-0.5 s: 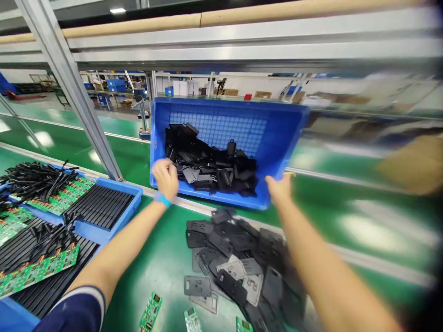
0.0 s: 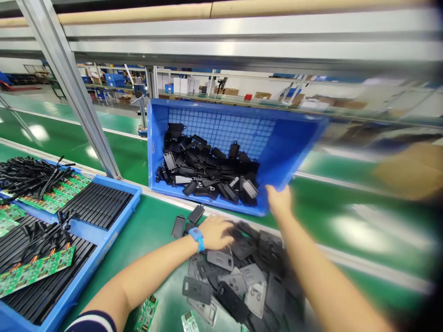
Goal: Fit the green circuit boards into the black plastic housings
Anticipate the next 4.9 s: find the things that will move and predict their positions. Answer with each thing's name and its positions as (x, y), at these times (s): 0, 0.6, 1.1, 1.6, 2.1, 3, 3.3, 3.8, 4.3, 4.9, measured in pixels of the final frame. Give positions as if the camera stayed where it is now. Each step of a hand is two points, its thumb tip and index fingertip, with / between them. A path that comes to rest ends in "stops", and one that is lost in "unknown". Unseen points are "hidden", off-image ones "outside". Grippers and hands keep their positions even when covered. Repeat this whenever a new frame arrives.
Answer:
large blue plastic crate: (225, 155) (232, 163) (225, 175) stops
black plastic housing: hidden hidden hidden hidden (144, 305) outside outside outside outside outside
left hand: (236, 236)/(237, 225) (171, 212)/(168, 200) (145, 239)/(149, 224) (152, 228)/(150, 219) (142, 296)/(145, 274) outside/(176, 311) outside/(183, 328) outside/(183, 331) outside outside
right hand: (269, 183)/(273, 182) (265, 192)/(271, 190) outside outside outside unknown

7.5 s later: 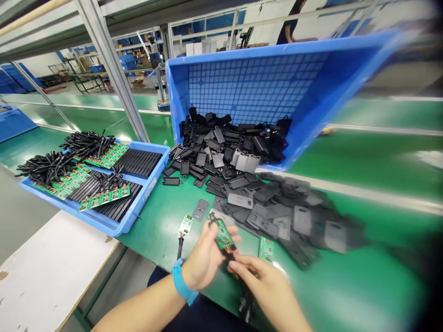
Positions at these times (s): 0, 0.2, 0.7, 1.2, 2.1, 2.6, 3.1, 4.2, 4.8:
green circuit board with cables: (224, 236) (221, 233) (215, 230) (197, 239) (190, 210) (196, 209) (211, 213) hidden hidden
green circuit board with cables: (186, 225) (186, 225) (186, 225) (186, 225) (186, 225) (186, 225) (186, 225) (186, 225) (197, 223)
black plastic housing: (222, 234) (220, 232) (215, 229) (196, 238) (189, 211) (196, 210) (211, 215) hidden hidden
black plastic housing: (171, 181) (171, 181) (171, 181) (171, 181) (171, 181) (171, 181) (171, 181) (173, 187) (186, 225)
left hand: (215, 223)/(225, 222) (224, 228)/(225, 222) (219, 227)/(220, 222) (201, 236)/(202, 229) (185, 207)/(197, 209) (196, 211)/(202, 211) (212, 223)/(215, 212) (177, 192)/(173, 184) (170, 206)/(193, 208)
right hand: (232, 261)/(228, 261) (229, 258)/(226, 264) (228, 251)/(223, 254) (209, 250)/(207, 260) (215, 218)/(217, 218) (225, 216)/(222, 218) (228, 223)/(219, 219) (226, 241)/(233, 249) (202, 246)/(207, 251)

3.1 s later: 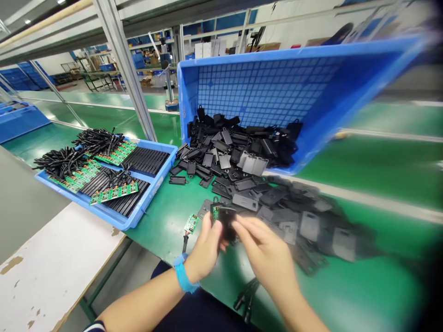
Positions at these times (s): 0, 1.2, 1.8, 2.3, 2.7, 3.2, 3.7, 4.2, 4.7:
green circuit board with cables: (191, 223) (191, 223) (203, 223) (201, 224) (199, 223) (200, 227) (193, 230) (172, 207) hidden
black plastic housing: (177, 180) (179, 186) (192, 224) (200, 224) (199, 222) (199, 226) (192, 229) (171, 208) (187, 218)
flat black housing cover: (205, 207) (205, 207) (205, 207) (205, 207) (205, 207) (205, 207) (205, 207) (197, 210) (192, 214)
left hand: (218, 223)/(221, 213) (183, 192)/(179, 184) (177, 204)/(199, 208) (205, 220)/(207, 211) (205, 220)/(210, 214) (206, 224)/(209, 218) (198, 229)/(202, 223) (170, 204)/(174, 207) unknown
right hand: (235, 224)/(225, 220) (231, 241)/(237, 250) (207, 245)/(212, 250) (206, 246)/(208, 250) (211, 239)/(210, 250) (212, 242)/(211, 247) (202, 243)/(201, 255) (205, 209)/(201, 208) (202, 216)/(196, 213)

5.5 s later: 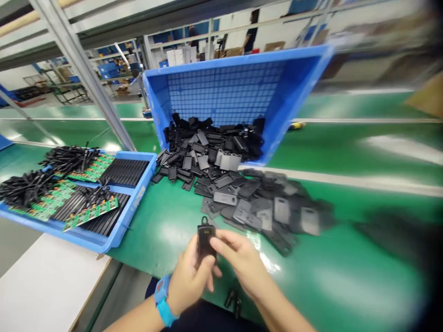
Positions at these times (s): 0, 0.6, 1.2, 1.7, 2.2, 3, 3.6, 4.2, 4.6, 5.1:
green circuit board with cables: (253, 240) (253, 240) (259, 235) (228, 215) (209, 218) (198, 227) (199, 226) (196, 227) (197, 229) (200, 226)
black plastic housing: hidden hidden (188, 179) (179, 181) (187, 218) (193, 225) (195, 225) (194, 226) (195, 228) (195, 224)
left hand: (212, 257)/(211, 234) (192, 180)/(189, 170) (191, 183)/(186, 176) (179, 182)/(177, 179) (190, 219)/(192, 215) (196, 223)/(195, 214) (197, 222)/(198, 213) (197, 220)/(198, 216) (200, 225)/(201, 219) (192, 231)/(194, 207)
right hand: (214, 241)/(206, 240) (259, 259)/(272, 278) (258, 255)/(263, 261) (239, 239)/(237, 237) (219, 238)/(216, 245) (208, 238)/(209, 254) (209, 238)/(212, 256) (208, 242)/(207, 247) (209, 244)/(210, 254) (218, 244)/(219, 260)

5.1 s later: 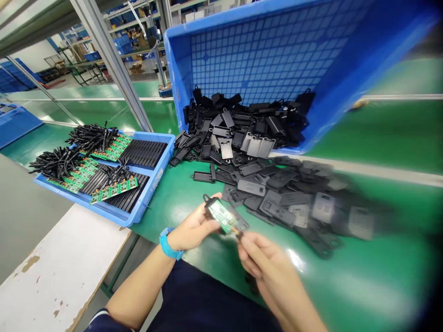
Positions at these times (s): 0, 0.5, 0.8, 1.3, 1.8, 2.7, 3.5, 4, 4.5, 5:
green circuit board with cables: (223, 215) (223, 216) (222, 218) (216, 217) (207, 227) (225, 216) hidden hidden hidden hidden
black plastic housing: (219, 212) (220, 215) (221, 216) (215, 216) (207, 226) (225, 218) (251, 248) hidden hidden hidden
flat black housing cover: (239, 220) (239, 220) (239, 220) (239, 220) (239, 220) (238, 237) (252, 246) hidden hidden hidden
strip of green circuit boards with cables: (114, 189) (114, 189) (114, 189) (114, 189) (114, 189) (114, 189) (114, 189) (105, 183) (201, 255) (224, 209)
left hand: (216, 220)/(217, 194) (217, 218)/(221, 197) (221, 216)/(221, 200) (220, 213)/(218, 204) (207, 220)/(207, 216) (223, 219)/(228, 222) (243, 264)/(242, 228) (98, 188)/(105, 183) (184, 237)/(206, 243) (204, 206)/(224, 213)
right hand: (248, 237)/(246, 252) (236, 234)/(234, 241) (234, 236)/(232, 244) (229, 237)/(227, 242) (219, 237)/(217, 242) (242, 231)/(243, 224) (256, 238)/(251, 234) unknown

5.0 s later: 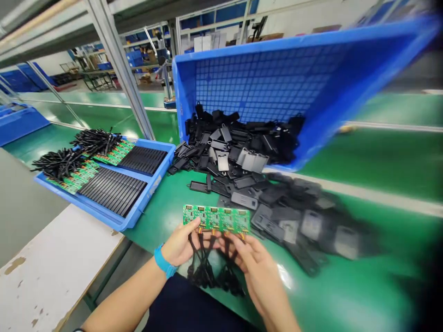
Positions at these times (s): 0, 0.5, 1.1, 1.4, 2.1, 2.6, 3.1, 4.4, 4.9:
strip of green circuit boards with cables: (217, 219) (216, 223) (216, 225) (217, 227) (216, 227) (214, 225) (214, 226) (210, 228) (209, 226)
left hand: (197, 215)/(216, 224) (190, 213)/(217, 221) (195, 218)/(210, 215) (197, 220)/(201, 209) (196, 221)/(201, 211) (194, 221)/(198, 209) (195, 224)/(197, 210) (191, 221)/(197, 212) (191, 221)/(198, 211)
right hand: (238, 240)/(237, 233) (251, 219)/(243, 212) (249, 219)/(249, 225) (243, 227)/(242, 234) (239, 221)/(236, 222) (237, 223)/(235, 229) (238, 221)/(235, 220) (225, 225)/(219, 220) (225, 222)/(219, 215)

